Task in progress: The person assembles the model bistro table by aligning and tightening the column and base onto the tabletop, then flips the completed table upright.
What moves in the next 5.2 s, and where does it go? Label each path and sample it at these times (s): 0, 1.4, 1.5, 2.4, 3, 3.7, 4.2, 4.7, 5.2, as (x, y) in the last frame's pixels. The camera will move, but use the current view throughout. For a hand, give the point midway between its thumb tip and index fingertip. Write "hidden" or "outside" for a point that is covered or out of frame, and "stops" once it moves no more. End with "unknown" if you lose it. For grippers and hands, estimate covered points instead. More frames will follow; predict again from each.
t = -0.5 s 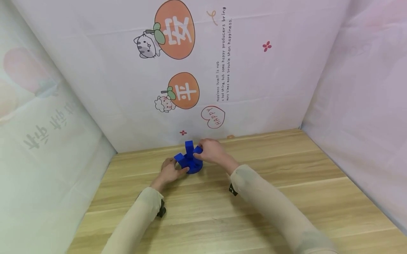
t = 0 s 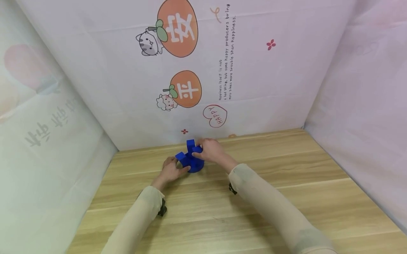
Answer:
right hand: (199, 151) (202, 155) (202, 155) (198, 156) (199, 152) (202, 151) (204, 156) stops

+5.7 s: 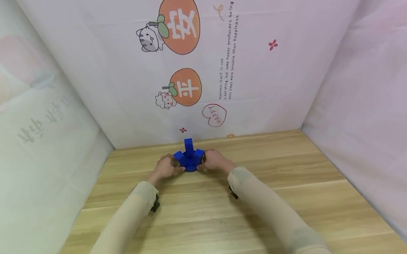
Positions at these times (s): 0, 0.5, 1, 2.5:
blue round model tabletop with legs: (190, 163) (191, 163) (196, 156) (200, 149)
blue block-shaped table leg: (198, 156) (199, 155) (204, 149) (208, 137)
left hand: (185, 164) (187, 164) (192, 158) (194, 150)
right hand: (204, 164) (205, 164) (209, 160) (215, 149)

